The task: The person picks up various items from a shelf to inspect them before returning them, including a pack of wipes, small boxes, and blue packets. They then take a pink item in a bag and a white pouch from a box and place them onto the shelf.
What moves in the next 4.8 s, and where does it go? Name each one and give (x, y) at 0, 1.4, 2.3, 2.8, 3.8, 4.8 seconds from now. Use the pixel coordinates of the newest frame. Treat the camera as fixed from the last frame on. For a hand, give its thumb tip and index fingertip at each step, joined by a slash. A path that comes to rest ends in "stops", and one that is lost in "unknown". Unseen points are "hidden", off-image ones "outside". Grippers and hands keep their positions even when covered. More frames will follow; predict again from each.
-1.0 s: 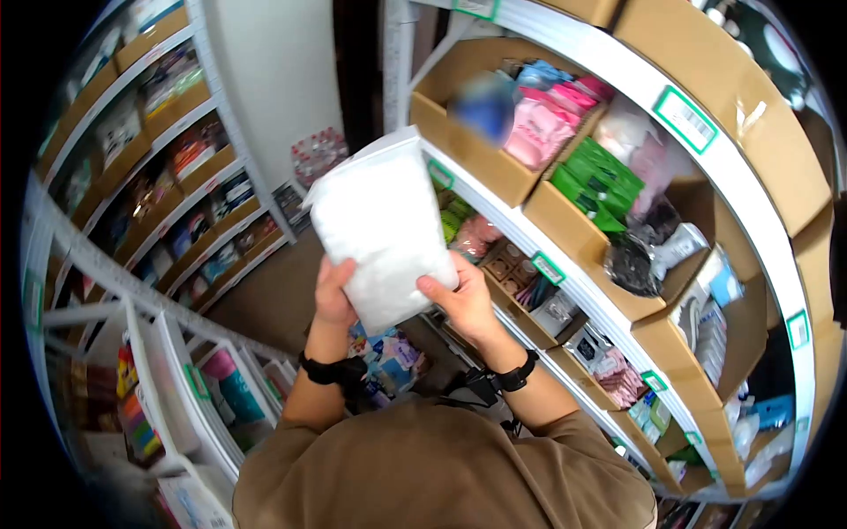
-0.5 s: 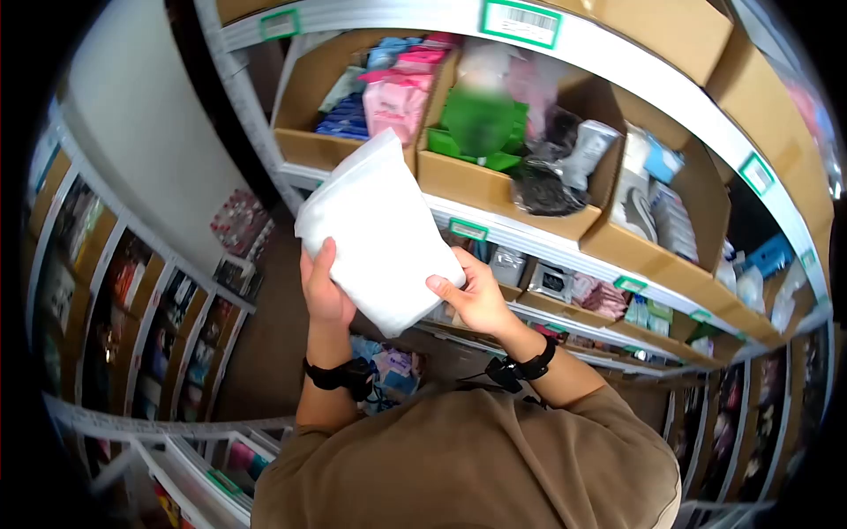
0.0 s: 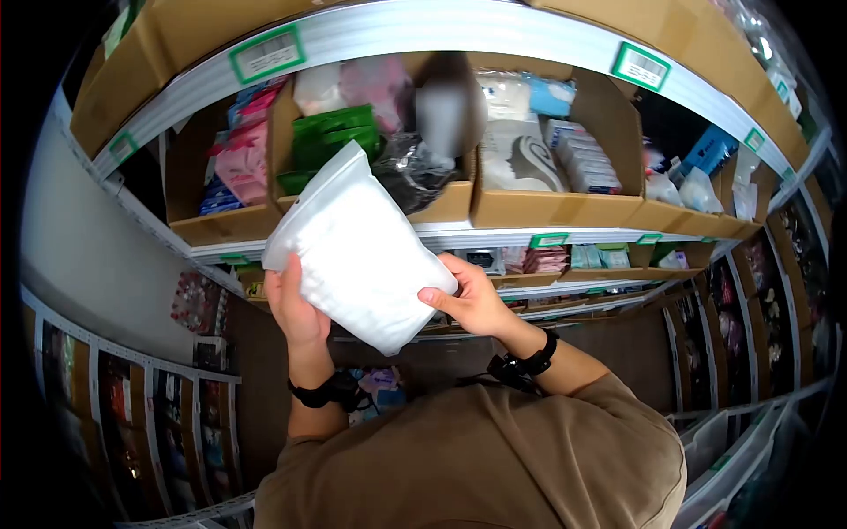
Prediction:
white soft pouch in a translucent bag: (355, 251) (733, 237) (717, 278) (687, 256) (680, 259) hidden
left hand: (292, 253)/(294, 225) (684, 243)/(666, 200) (679, 282)/(675, 260) (635, 279)/(635, 263) (505, 318)/(501, 311) (329, 394)/(324, 396)
right hand: (422, 290)/(419, 277) (694, 271)/(691, 255) (697, 287)/(706, 284) (680, 244)/(686, 240) (608, 293)/(606, 293) (370, 374)/(367, 359)

